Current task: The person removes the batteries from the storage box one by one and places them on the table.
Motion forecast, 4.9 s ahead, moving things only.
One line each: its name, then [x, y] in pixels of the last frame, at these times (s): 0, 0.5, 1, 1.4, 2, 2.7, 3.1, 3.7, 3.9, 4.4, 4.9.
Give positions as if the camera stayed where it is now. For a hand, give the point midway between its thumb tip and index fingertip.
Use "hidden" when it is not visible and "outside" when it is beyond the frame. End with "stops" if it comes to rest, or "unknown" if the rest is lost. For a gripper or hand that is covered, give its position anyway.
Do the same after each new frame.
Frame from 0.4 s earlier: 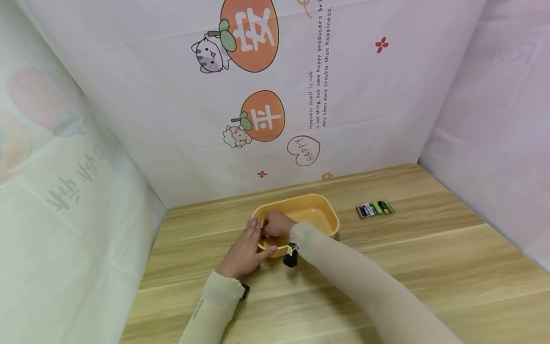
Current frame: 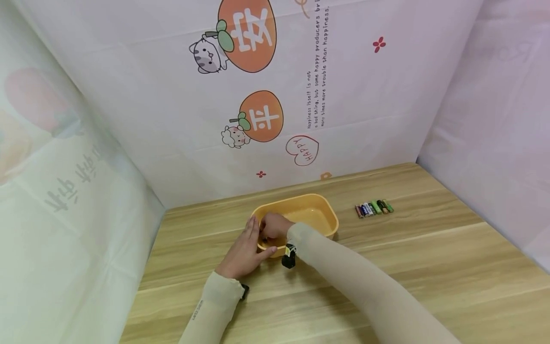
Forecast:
black and blue battery: [264, 234] [266, 233] [278, 232] [288, 227] [303, 216] [321, 201] [340, 199] [370, 199] [378, 199] [389, 201] [395, 206]
right hand: [266, 238] [269, 234] [279, 229] [289, 224] [304, 213] [322, 197] [340, 194] [370, 193] [377, 193] [390, 196] [396, 203]

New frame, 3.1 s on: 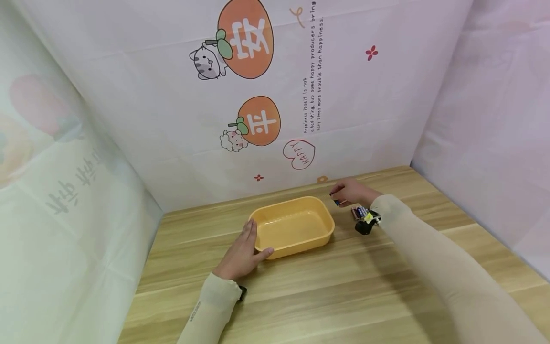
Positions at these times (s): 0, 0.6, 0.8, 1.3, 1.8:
black and blue battery: [336, 201] [365, 201] [373, 201] [383, 203] [390, 207]
right hand: [336, 196] [365, 195] [372, 195] [385, 199] [391, 205]

